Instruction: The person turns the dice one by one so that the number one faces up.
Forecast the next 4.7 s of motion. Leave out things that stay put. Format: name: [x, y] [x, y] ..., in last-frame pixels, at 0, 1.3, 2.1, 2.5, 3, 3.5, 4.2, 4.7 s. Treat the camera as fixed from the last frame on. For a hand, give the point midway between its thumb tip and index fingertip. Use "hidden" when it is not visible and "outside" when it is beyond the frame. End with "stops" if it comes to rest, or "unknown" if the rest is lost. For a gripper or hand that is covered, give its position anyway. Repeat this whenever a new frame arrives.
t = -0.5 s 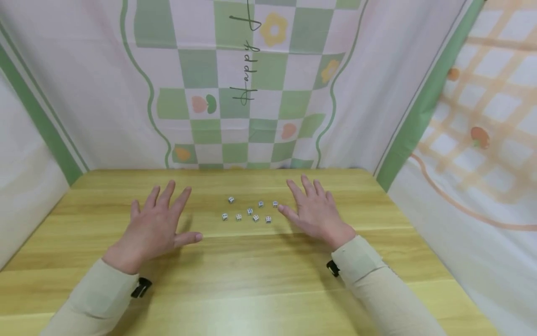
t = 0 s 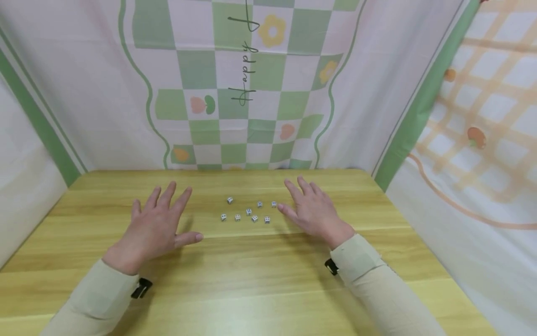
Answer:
right hand: [293, 193] [282, 212] [281, 222] [279, 221] [279, 221] [280, 219] [281, 220] [278, 223]

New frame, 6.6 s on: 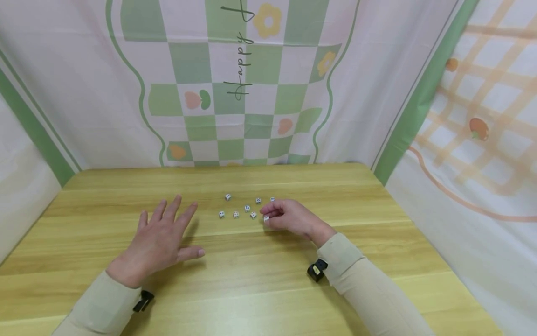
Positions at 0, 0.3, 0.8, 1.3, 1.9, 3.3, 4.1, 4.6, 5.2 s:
small white die: [266, 218] [267, 219] [268, 220] [267, 220] [269, 219] [297, 216] [308, 220] stops
right hand: [275, 218] [275, 219] [276, 221] [276, 222] [277, 222] [306, 218] [317, 224] stops

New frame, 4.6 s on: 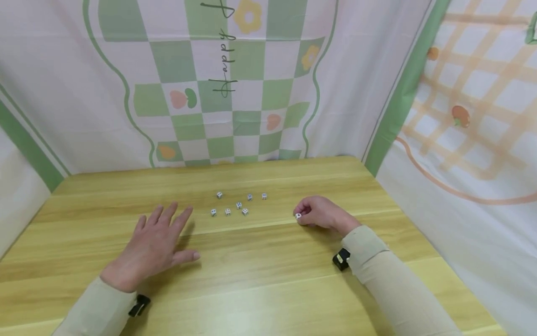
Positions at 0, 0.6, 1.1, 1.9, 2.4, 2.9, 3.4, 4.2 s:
left hand: [207, 229] [211, 224] [217, 216] [224, 211] stops

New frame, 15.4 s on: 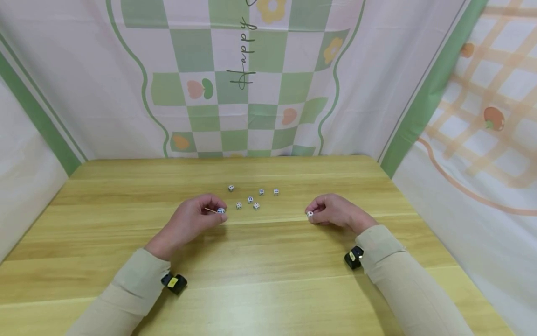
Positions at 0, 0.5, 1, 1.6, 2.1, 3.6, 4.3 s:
small white die: [221, 211] [220, 211] [220, 212] [223, 212] [221, 213] [207, 209] [197, 215]
left hand: [237, 214] [238, 215] [238, 215] [238, 212] [237, 215] [221, 210] [211, 217]

